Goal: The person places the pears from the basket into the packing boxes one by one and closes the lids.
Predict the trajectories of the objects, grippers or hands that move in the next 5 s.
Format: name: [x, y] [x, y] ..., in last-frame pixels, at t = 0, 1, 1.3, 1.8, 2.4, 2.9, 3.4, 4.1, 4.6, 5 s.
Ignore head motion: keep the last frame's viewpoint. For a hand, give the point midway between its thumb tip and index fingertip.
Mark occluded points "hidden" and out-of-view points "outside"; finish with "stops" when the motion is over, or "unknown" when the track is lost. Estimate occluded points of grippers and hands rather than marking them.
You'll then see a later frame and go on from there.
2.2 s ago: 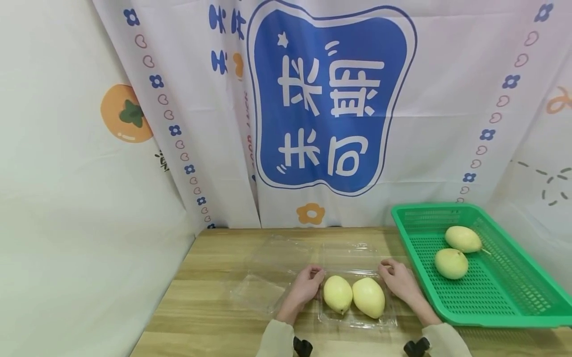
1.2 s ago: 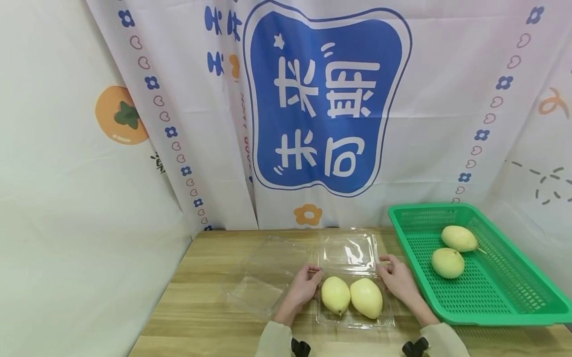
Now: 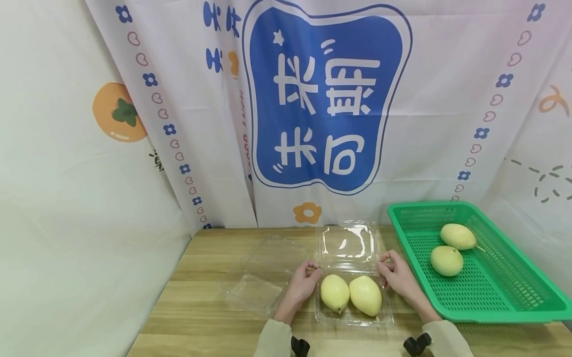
clear plastic box with two pears: [350, 284] [350, 283] [350, 284] [350, 285] [351, 288] [352, 291] [352, 297] stops
left hand: [313, 270] [311, 265] [310, 265] [309, 267] [309, 269] [309, 264] [309, 271] [309, 272] [311, 274] [310, 281]
right hand: [370, 262] [370, 266] [369, 266] [369, 266] [368, 268] stops

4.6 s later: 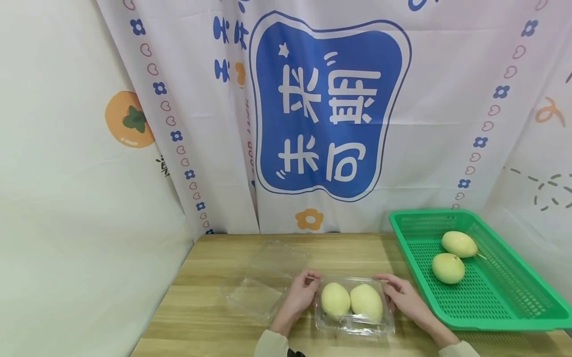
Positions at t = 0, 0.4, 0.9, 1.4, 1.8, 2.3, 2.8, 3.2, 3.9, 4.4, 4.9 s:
clear plastic box with two pears: [354, 305] [356, 306] [354, 301] [354, 296] [354, 296] [346, 289] stops
left hand: [313, 279] [312, 286] [311, 295] [311, 300] [313, 300] [308, 294] stops
right hand: [369, 280] [370, 278] [370, 272] [371, 270] [377, 278] [373, 285] [372, 289] stops

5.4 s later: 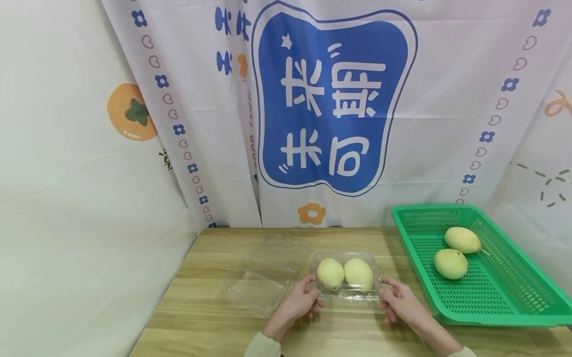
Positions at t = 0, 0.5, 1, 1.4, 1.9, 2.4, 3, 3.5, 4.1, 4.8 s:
clear plastic box with two pears: [346, 278] [345, 272] [346, 263] [347, 255] [347, 248] [347, 243] stops
left hand: [307, 284] [308, 278] [308, 267] [312, 259] [313, 252] [314, 249] [313, 248] [312, 253] [305, 248] [291, 243]
right hand: [371, 284] [370, 279] [370, 270] [370, 262] [367, 253] [368, 249] [366, 255] [360, 264] [341, 273] [317, 271]

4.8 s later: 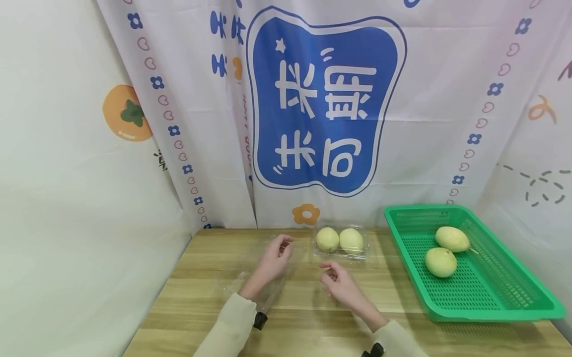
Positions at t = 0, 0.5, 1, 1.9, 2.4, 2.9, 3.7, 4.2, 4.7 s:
empty clear plastic clamshell box: [265, 279] [265, 279] [265, 279] [265, 277] [266, 277] [267, 279] [270, 285] [273, 292] [280, 298]
left hand: [285, 243] [272, 242] [261, 243] [242, 247] [236, 252] [243, 257] [246, 265] [250, 270] [255, 277]
right hand: [311, 270] [297, 271] [283, 275] [276, 275] [275, 277] [279, 277] [284, 285] [287, 292] [294, 299]

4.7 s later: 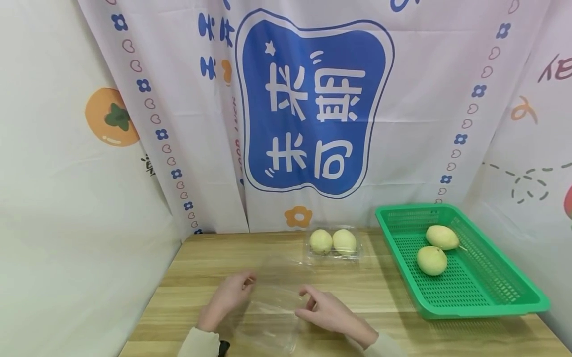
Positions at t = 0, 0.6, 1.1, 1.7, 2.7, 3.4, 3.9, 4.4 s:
empty clear plastic clamshell box: [274, 303] [290, 305] [303, 306] [319, 308] [338, 310] stops
left hand: [248, 282] [263, 285] [274, 287] [287, 290] [304, 295] stops
right hand: [289, 303] [305, 306] [319, 305] [333, 304] [353, 299] [355, 292] [364, 266] [379, 245]

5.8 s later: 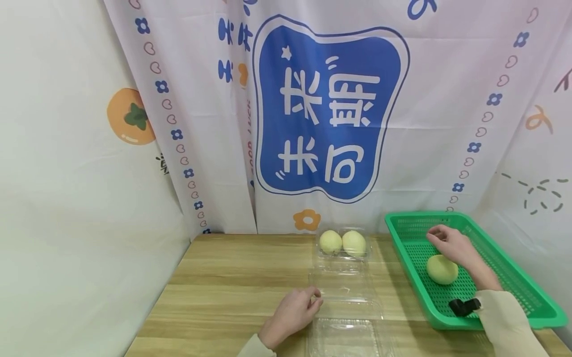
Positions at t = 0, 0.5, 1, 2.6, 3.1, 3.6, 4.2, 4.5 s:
round yellow pear: [442, 269] [442, 269] [442, 269] [442, 275] [444, 275] [441, 270] [439, 260] [437, 255]
right hand: [418, 234] [416, 242] [416, 249] [416, 273] [417, 272] [417, 264] [413, 255] [411, 248]

